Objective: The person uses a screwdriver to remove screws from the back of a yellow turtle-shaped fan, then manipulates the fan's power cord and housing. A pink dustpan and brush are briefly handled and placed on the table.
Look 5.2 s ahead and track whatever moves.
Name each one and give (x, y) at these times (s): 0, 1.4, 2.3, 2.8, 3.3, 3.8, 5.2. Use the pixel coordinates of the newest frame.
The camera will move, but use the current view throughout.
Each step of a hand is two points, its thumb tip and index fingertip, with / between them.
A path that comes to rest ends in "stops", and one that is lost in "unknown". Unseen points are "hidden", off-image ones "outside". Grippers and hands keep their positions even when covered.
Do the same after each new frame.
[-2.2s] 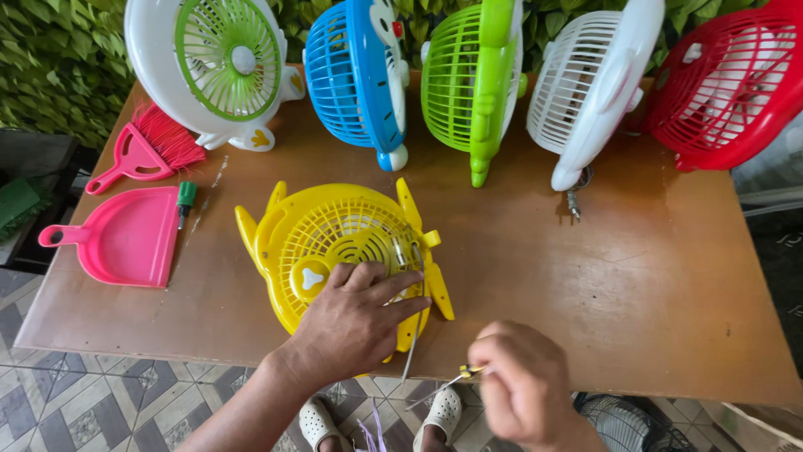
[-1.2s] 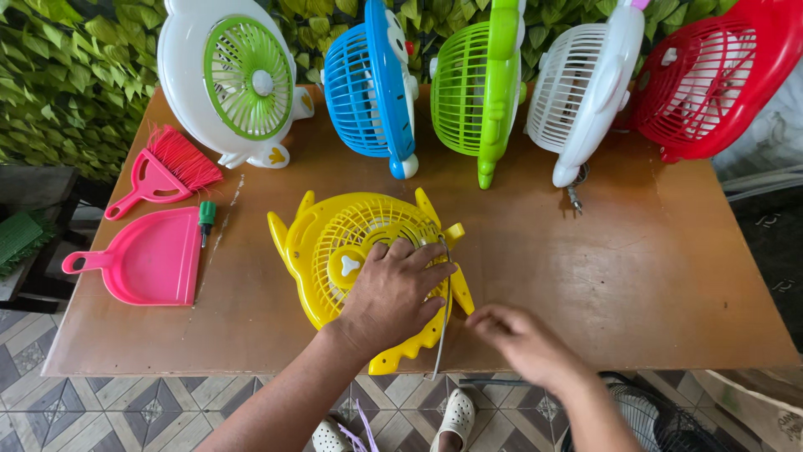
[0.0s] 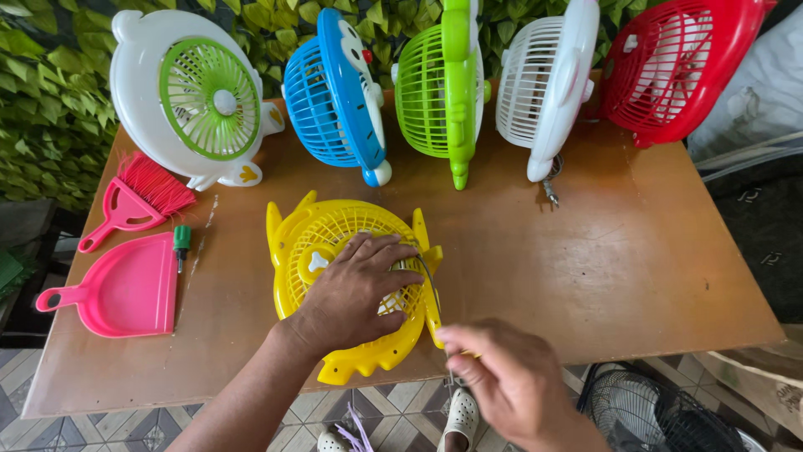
left hand: (401, 319)/(419, 279) (393, 346)/(411, 311) (389, 367)/(404, 351) (388, 370)/(388, 357) (382, 378)/(392, 359) (383, 378)/(392, 359) (391, 374)/(393, 355)
right hand: (453, 353)/(451, 330) (386, 372)/(404, 360) (391, 392)/(388, 346) (405, 387)/(403, 374) (409, 396)/(399, 382) (417, 399)/(399, 381) (415, 404)/(406, 383)

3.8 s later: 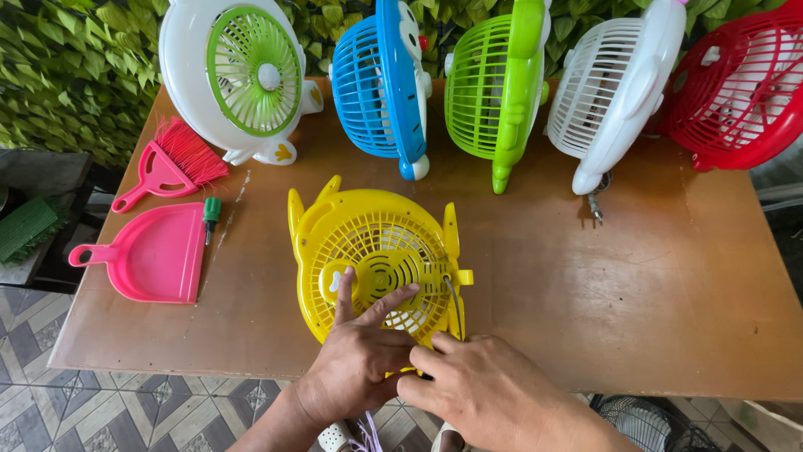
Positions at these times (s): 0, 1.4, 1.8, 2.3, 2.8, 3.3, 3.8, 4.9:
right hand: (443, 410)/(425, 389) (440, 415)/(432, 391) (433, 404)/(420, 379) (418, 382)/(432, 367) (437, 396)/(435, 382) (420, 400)/(429, 367) (417, 386)/(433, 370) (438, 392)/(425, 376)

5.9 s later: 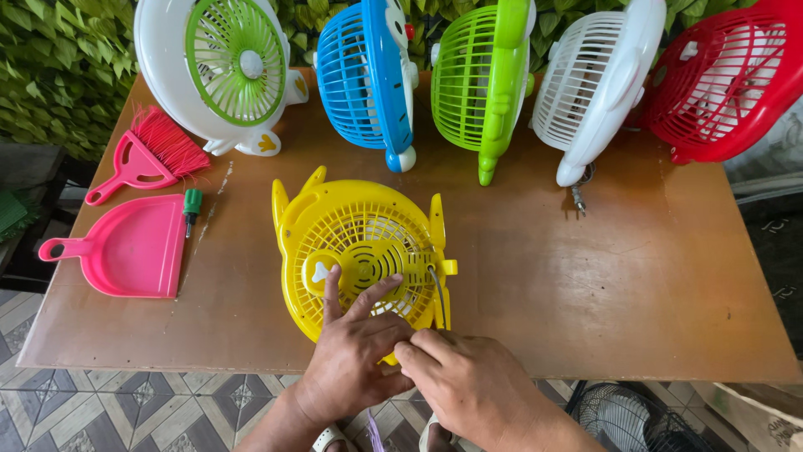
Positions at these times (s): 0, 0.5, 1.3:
left hand: (408, 371)/(410, 338) (404, 368)/(407, 343) (412, 357)/(433, 309)
right hand: (414, 384)/(408, 354) (414, 390)/(408, 359) (528, 312)/(537, 304)

